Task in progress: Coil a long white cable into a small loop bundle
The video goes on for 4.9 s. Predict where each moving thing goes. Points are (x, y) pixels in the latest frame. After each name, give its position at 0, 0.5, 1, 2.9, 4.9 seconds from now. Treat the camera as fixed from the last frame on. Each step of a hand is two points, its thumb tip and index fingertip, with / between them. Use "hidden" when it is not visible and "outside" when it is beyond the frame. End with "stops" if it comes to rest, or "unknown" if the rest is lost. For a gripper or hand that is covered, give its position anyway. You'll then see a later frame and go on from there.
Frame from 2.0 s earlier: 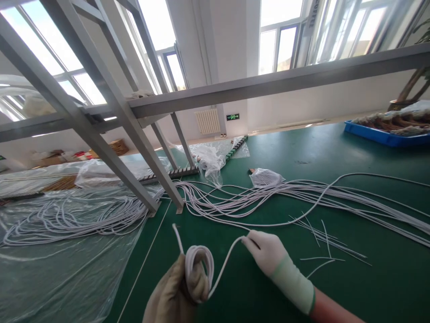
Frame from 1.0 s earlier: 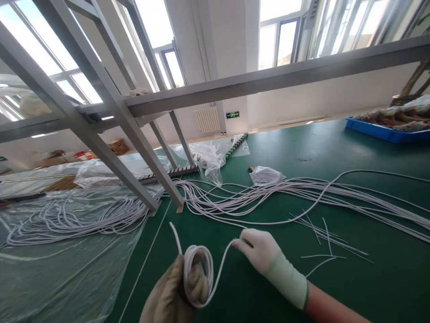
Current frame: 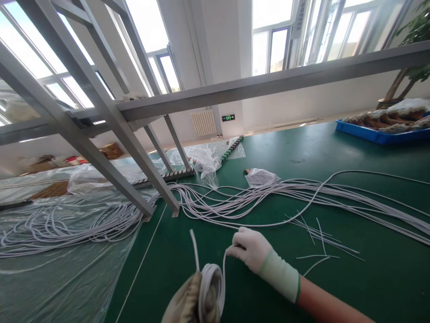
long white cable: (212, 289) (214, 273) (209, 285) (262, 291) (272, 307)
right hand: (227, 252)/(236, 255) (210, 298)/(213, 311) (228, 279)/(235, 286) (319, 259)/(311, 259) (275, 280)/(261, 264)

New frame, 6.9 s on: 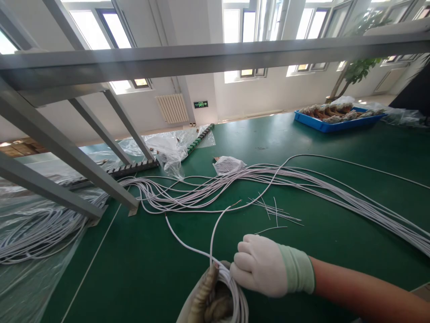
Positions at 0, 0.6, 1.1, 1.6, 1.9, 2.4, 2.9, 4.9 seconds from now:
long white cable: hidden hidden (223, 289) (224, 296) (224, 298) (218, 293) (207, 280) (213, 258)
right hand: (233, 276)/(235, 275) (235, 245)/(238, 260) (226, 272)/(237, 277) (228, 283)/(224, 277) (224, 285)/(232, 282) (225, 275)/(221, 269) (225, 270)/(234, 281) (223, 279)/(214, 265)

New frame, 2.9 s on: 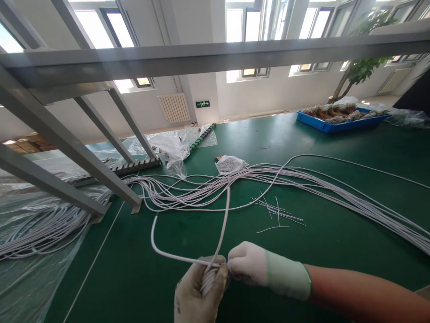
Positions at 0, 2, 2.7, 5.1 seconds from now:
long white cable: (210, 276) (215, 256) (214, 271) (228, 285)
white twist tie: (272, 227) (272, 227) (272, 227) (218, 280)
left hand: (221, 258)/(217, 259) (198, 249)/(202, 247) (216, 247)/(215, 249) (222, 272)/(215, 257)
right hand: (228, 267)/(237, 278) (225, 277)/(216, 263) (219, 278)/(214, 266) (230, 266)/(229, 273)

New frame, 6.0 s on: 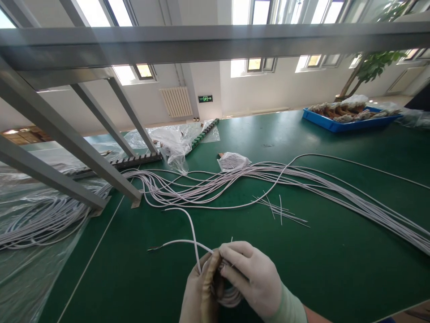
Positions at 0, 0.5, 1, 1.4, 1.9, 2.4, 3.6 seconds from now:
long white cable: (227, 289) (223, 279) (225, 287) (227, 289) (226, 270) (226, 283) (219, 272)
white twist tie: (230, 247) (229, 244) (230, 260) (230, 263) hidden hidden (235, 268)
left hand: (218, 258)/(222, 253) (229, 262)/(221, 254) (222, 265)/(218, 264) (222, 267)/(222, 265) (241, 260)/(235, 260) (223, 251)/(224, 254) (226, 258)/(222, 255)
right hand: (225, 267)/(217, 251) (225, 251)/(217, 253) (232, 265)/(229, 268) (235, 268)/(236, 267) (240, 272)/(248, 279) (236, 269)/(236, 266) (234, 254)/(237, 273)

